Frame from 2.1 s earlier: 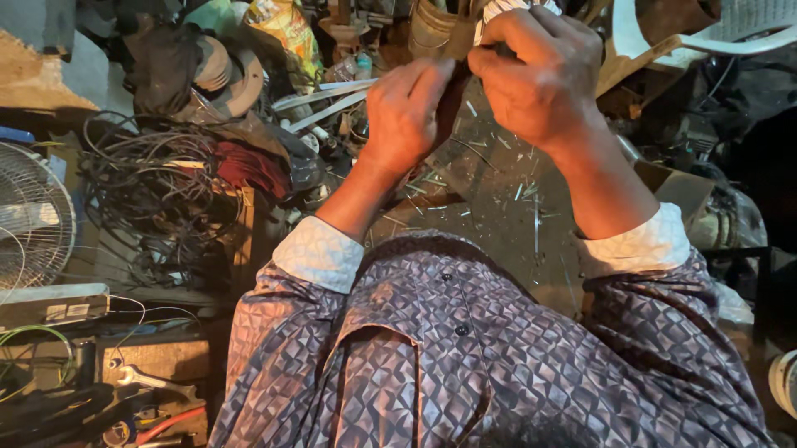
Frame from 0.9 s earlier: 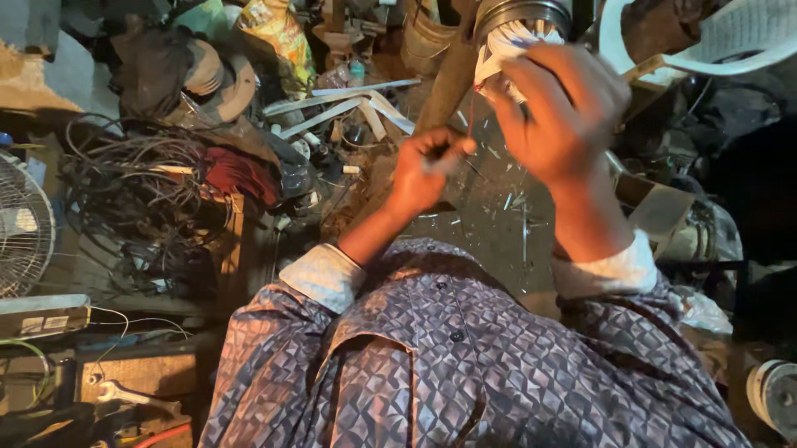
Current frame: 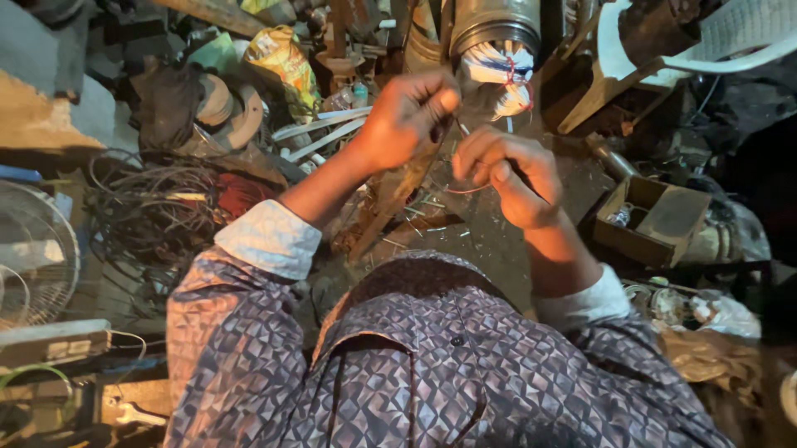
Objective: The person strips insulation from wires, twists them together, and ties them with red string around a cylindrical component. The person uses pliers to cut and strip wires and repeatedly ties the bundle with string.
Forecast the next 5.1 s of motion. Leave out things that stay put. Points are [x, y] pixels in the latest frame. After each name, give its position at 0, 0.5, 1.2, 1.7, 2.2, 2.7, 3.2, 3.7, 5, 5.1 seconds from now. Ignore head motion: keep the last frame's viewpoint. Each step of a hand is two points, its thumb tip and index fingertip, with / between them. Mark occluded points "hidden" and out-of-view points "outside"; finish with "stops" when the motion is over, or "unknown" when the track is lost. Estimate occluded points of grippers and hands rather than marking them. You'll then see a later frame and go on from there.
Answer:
large dark metal scissors: hidden hidden outside [278, 129] [413, 211] [500, 211] [461, 189] [449, 191] outside hidden
thin red and black lead wires: [463, 156] [485, 131] [464, 148] [464, 148] [464, 148] [464, 148] [427, 118] [409, 138] [460, 155] [460, 155]
left hand: [458, 104]/[448, 115] [425, 91]/[430, 80] outside [289, 146]/[278, 129] [444, 256]/[468, 213] [436, 150]/[401, 94] [408, 137]/[404, 133] [401, 160]/[401, 148] outside/[383, 3] outside/[385, 12]
right hand: [489, 163]/[487, 175] [498, 196]/[515, 197] [564, 283]/[565, 267] [477, 258]/[469, 238] [483, 273]/[453, 243] [522, 259]/[516, 237] [507, 244]/[488, 222] [480, 238]/[482, 228] [535, 264]/[521, 255] [532, 263]/[519, 254]

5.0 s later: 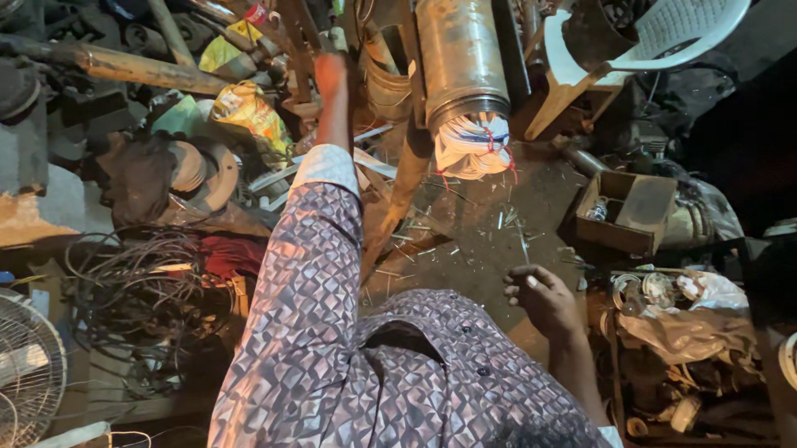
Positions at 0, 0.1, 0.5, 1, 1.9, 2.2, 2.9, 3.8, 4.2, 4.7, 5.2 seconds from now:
thin red and black lead wires: [448, 193] [448, 193] [448, 193] [448, 193] [466, 189] [473, 188] [481, 201] [463, 183] [466, 174] [468, 195] [456, 192]
left hand: [346, 38]/[344, 53] [353, 48]/[347, 61] [374, 160]/[370, 164] [421, 204]/[401, 189] [416, 150]/[408, 92] [440, 163]/[414, 95] [429, 179]/[396, 128] [450, 165]/[433, 162] [459, 173]/[444, 156] [461, 202]/[464, 206] [440, 191]/[443, 198]
right hand: [531, 280]/[516, 272] [528, 279]/[514, 271] [469, 254]/[469, 234] [472, 223]/[468, 225] [466, 160]/[497, 138] [482, 164]/[498, 161] [514, 195]/[519, 188] [485, 167]/[490, 178] [475, 165]/[485, 167] [475, 191]/[482, 183] [472, 207]/[474, 207]

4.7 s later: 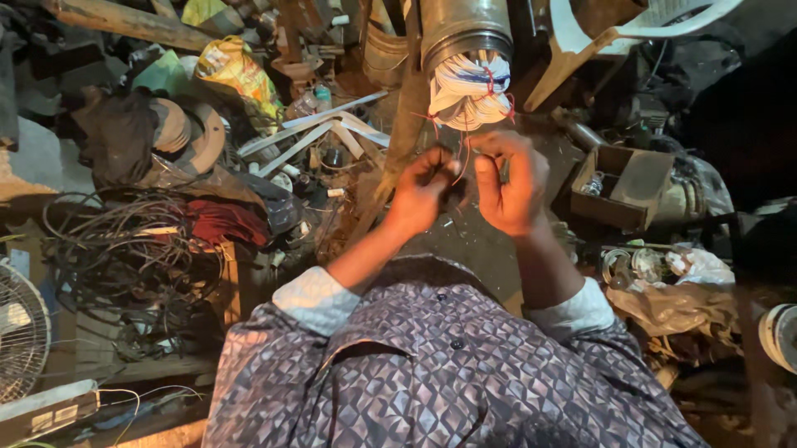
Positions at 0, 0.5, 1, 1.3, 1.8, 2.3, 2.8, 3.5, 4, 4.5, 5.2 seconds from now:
thin red and black lead wires: [463, 157] [451, 153] [459, 138] [473, 146] [468, 137] [460, 122] [446, 142] [443, 135] [424, 136] [426, 124] [443, 132]
left hand: [456, 166]/[459, 171] [434, 153]/[437, 161] [442, 145]/[443, 141] [469, 167]/[464, 167] [468, 155]/[461, 142] [467, 118]/[473, 116] [446, 159]/[451, 164] [444, 137]/[419, 125] [411, 121]/[409, 115] [425, 133]/[420, 128] [438, 148]/[436, 134]
right hand: [470, 151]/[478, 142] [467, 169]/[469, 168] [488, 147]/[487, 139] [499, 142]/[492, 128] [484, 137]/[481, 119] [470, 121]/[466, 103] [463, 145]/[456, 135] [466, 139]/[464, 132] [447, 134]/[451, 128] [445, 134]/[445, 124] [448, 142]/[466, 142]

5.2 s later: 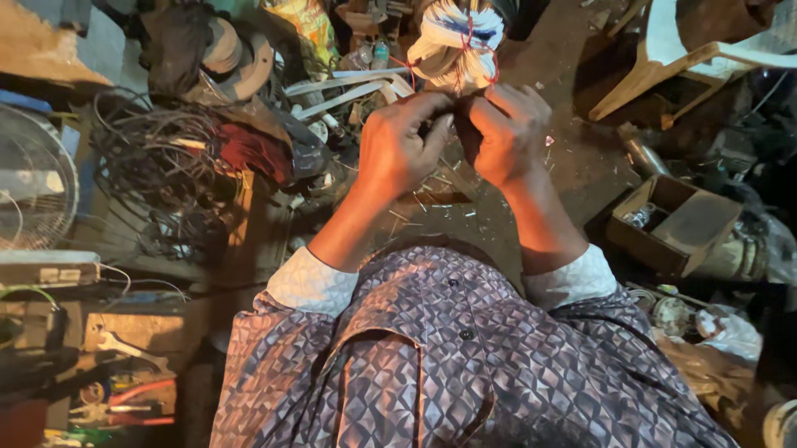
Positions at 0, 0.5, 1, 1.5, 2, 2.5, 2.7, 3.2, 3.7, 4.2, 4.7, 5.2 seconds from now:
thin red and black lead wires: [457, 105] [443, 119] [446, 127] [440, 106] [440, 99] [437, 92] [442, 97] [448, 118] [462, 117] [443, 131] [452, 127] [462, 124]
left hand: [445, 118]/[447, 103] [422, 136]/[437, 108] [412, 130]/[428, 95] [407, 129]/[422, 105] [414, 110]/[409, 104] [432, 91]/[429, 111] [435, 113]/[436, 105] [438, 123]/[439, 121] [430, 130]/[434, 117] [404, 155]/[404, 142] [439, 156]/[436, 135] [439, 150]/[453, 127]
right hand: [460, 116]/[478, 120] [434, 152]/[434, 147] [442, 169]/[460, 150] [435, 119]/[436, 103] [435, 114]/[441, 113] [438, 102]/[429, 114] [436, 108]/[437, 121] [426, 144]/[430, 148] [446, 143]/[446, 127] [458, 136]/[451, 127] [451, 158]/[452, 143] [476, 161]/[468, 146]

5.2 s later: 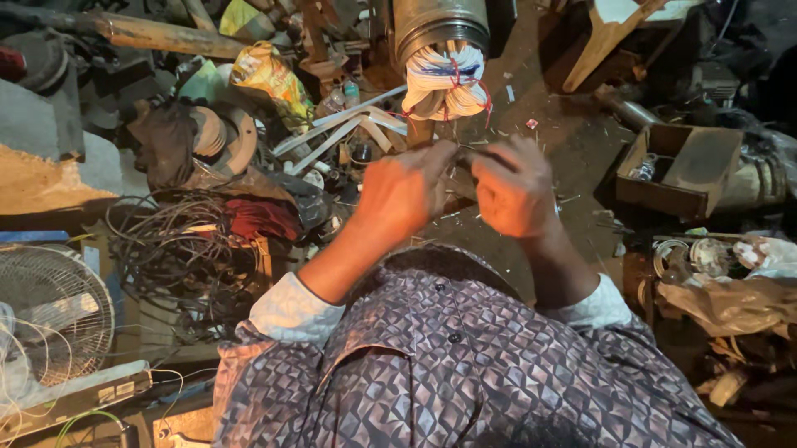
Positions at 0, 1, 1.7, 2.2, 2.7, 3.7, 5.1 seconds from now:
thin red and black lead wires: [457, 142] [446, 145] [436, 141] [435, 136] [439, 133] [440, 126] hidden
left hand: [442, 171]/[449, 147] [441, 160]/[435, 156] [433, 160]/[428, 153] [431, 157]/[425, 155] [435, 153]/[424, 156] [420, 162]/[431, 139] [446, 145]/[445, 131]
right hand: [479, 172]/[468, 160] [451, 167]/[457, 152] [447, 158]/[446, 156] [443, 148]/[441, 142] [442, 145]/[450, 138] [450, 130]/[449, 122] [409, 151]/[408, 135]

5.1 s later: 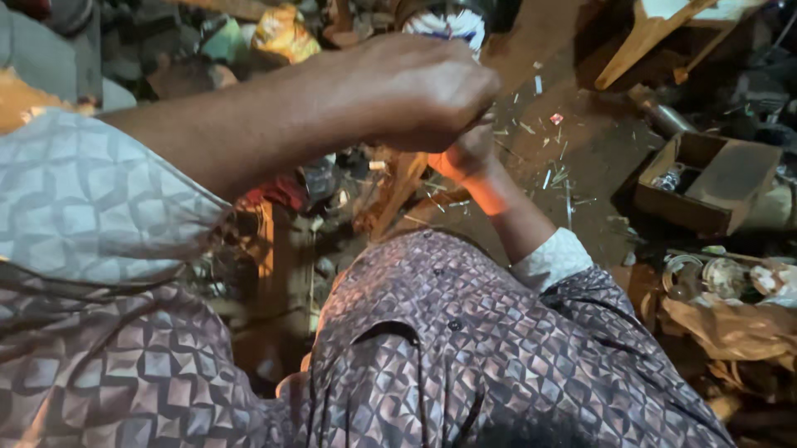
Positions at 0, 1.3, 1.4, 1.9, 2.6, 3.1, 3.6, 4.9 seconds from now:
large dark metal scissors: hidden hidden hidden hidden hidden outside outside [599, 161]
left hand: [455, 126]/[456, 112] [207, 420]/[206, 434] [219, 402]/[203, 419] [293, 324]/[280, 326] outside outside outside [435, 146]/[398, 104]
right hand: [419, 130]/[421, 114] [453, 178]/[456, 171] [453, 175]/[456, 168] [456, 216]/[461, 208] [557, 307]/[566, 305] [546, 292]/[553, 291] [527, 243]/[529, 242] [572, 259]/[564, 235]

